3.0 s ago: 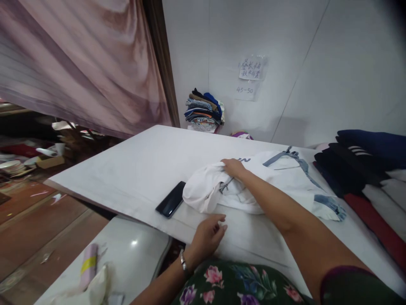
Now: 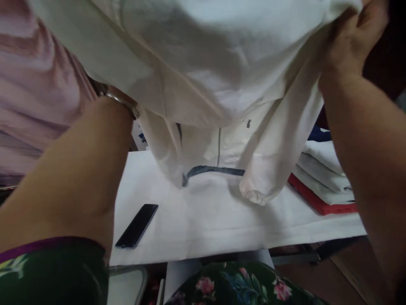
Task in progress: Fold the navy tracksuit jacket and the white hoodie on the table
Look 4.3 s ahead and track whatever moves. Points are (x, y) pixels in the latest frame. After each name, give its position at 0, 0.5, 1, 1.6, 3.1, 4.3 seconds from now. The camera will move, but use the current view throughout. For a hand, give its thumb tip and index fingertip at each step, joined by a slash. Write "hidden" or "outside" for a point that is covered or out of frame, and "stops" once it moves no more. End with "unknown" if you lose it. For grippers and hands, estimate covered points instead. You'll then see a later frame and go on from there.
white hooded jacket with denim hem: hidden hidden (217, 173) (214, 174) (222, 187) (216, 187)

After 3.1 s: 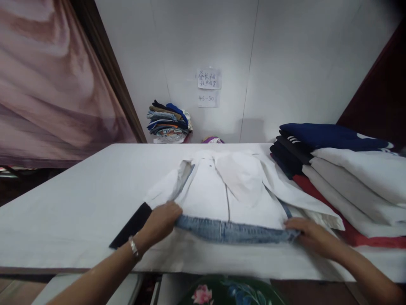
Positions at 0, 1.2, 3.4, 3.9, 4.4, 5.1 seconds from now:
left hand: (171, 214)/(178, 217) (166, 238)/(183, 222) (188, 160)/(187, 163) (170, 162)/(164, 167) (146, 153)/(145, 153) (201, 179)/(201, 172)
right hand: (295, 230)/(285, 226) (230, 196)/(228, 188) (255, 193)/(257, 185) (256, 193)/(256, 185) (255, 192)/(256, 185) (278, 194)/(275, 186)

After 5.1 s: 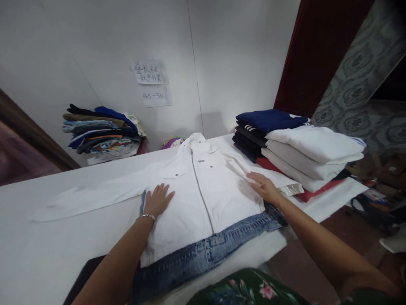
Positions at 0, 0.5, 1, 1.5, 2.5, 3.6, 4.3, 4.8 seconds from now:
white hooded jacket with denim hem: (200, 197) (201, 197) (201, 192) (200, 197) (207, 201) (190, 203) (187, 201) (187, 195)
left hand: (171, 194)/(169, 186) (173, 193)/(171, 186) (231, 185)/(231, 182) (227, 186)/(246, 187) (214, 137)/(218, 137) (152, 131)/(159, 129) (149, 138)/(154, 138) (218, 190)/(218, 186)
right hand: (250, 183)/(246, 176) (279, 176)/(275, 175) (260, 155)/(253, 151) (261, 186)/(253, 186) (263, 195)/(259, 185) (216, 205)/(209, 202) (205, 183)/(203, 180) (214, 159)/(205, 166)

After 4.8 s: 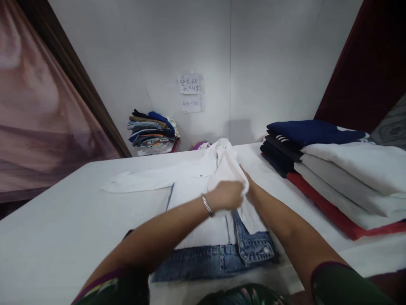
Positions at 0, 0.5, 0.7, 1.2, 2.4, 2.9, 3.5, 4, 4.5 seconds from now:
white hooded jacket with denim hem: (209, 195) (212, 201) (212, 202) (216, 202) (208, 197) (207, 201) (211, 202) (214, 207) (211, 207)
left hand: (240, 197)/(240, 193) (258, 214)/(253, 210) (259, 217)/(255, 213) unknown
right hand: (239, 165)/(229, 171) (238, 175)/(235, 169) (240, 177)/(239, 172) (245, 183)/(249, 174) (226, 165)/(227, 156) (223, 169)/(224, 165) (253, 214)/(251, 201) (268, 229)/(271, 209) (267, 231)/(265, 213)

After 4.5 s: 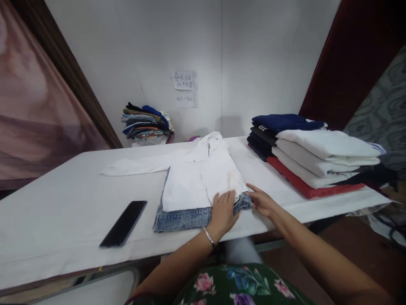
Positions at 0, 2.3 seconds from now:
white hooded jacket with denim hem: (202, 180) (206, 210)
right hand: (245, 194)/(245, 184) (198, 167)/(201, 155)

